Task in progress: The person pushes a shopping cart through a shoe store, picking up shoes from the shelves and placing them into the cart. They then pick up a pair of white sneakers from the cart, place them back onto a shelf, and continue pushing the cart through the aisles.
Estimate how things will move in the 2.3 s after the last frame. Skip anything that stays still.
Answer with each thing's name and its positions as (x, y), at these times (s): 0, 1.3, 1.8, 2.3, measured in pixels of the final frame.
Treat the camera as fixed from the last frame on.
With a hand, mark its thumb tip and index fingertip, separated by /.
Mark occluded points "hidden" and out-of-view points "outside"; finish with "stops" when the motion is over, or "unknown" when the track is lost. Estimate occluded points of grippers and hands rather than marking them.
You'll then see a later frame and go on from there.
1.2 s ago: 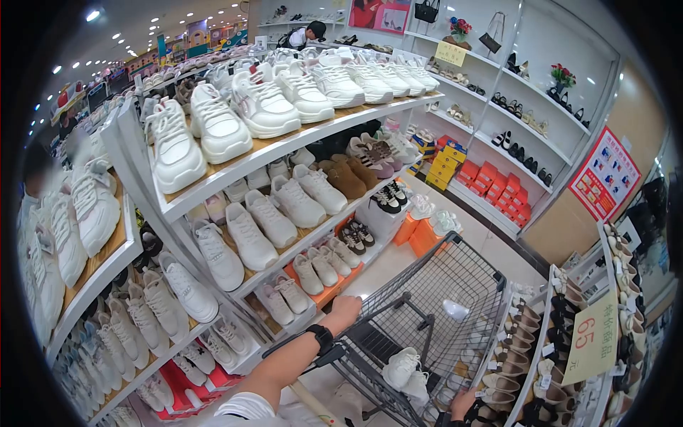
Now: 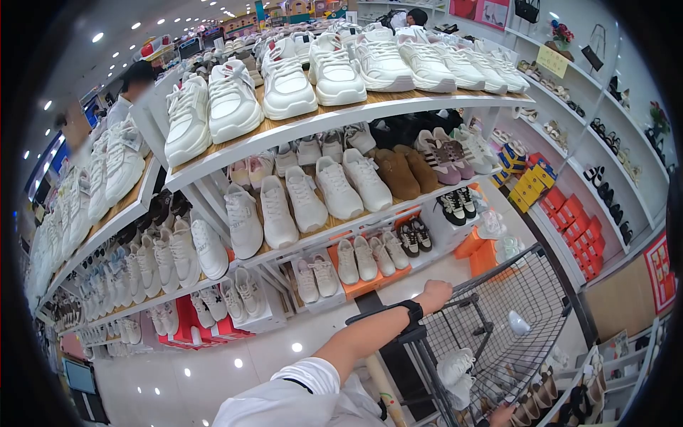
gray wire shopping cart: (486, 331) (482, 338) (475, 334) (442, 342)
left hand: (442, 295)/(444, 291) (387, 256)/(393, 244) (205, 228)/(200, 219) (204, 221)/(199, 214)
right hand: (500, 403)/(514, 402) (501, 404)/(506, 403) (487, 410)/(504, 407) (494, 399)/(505, 393)

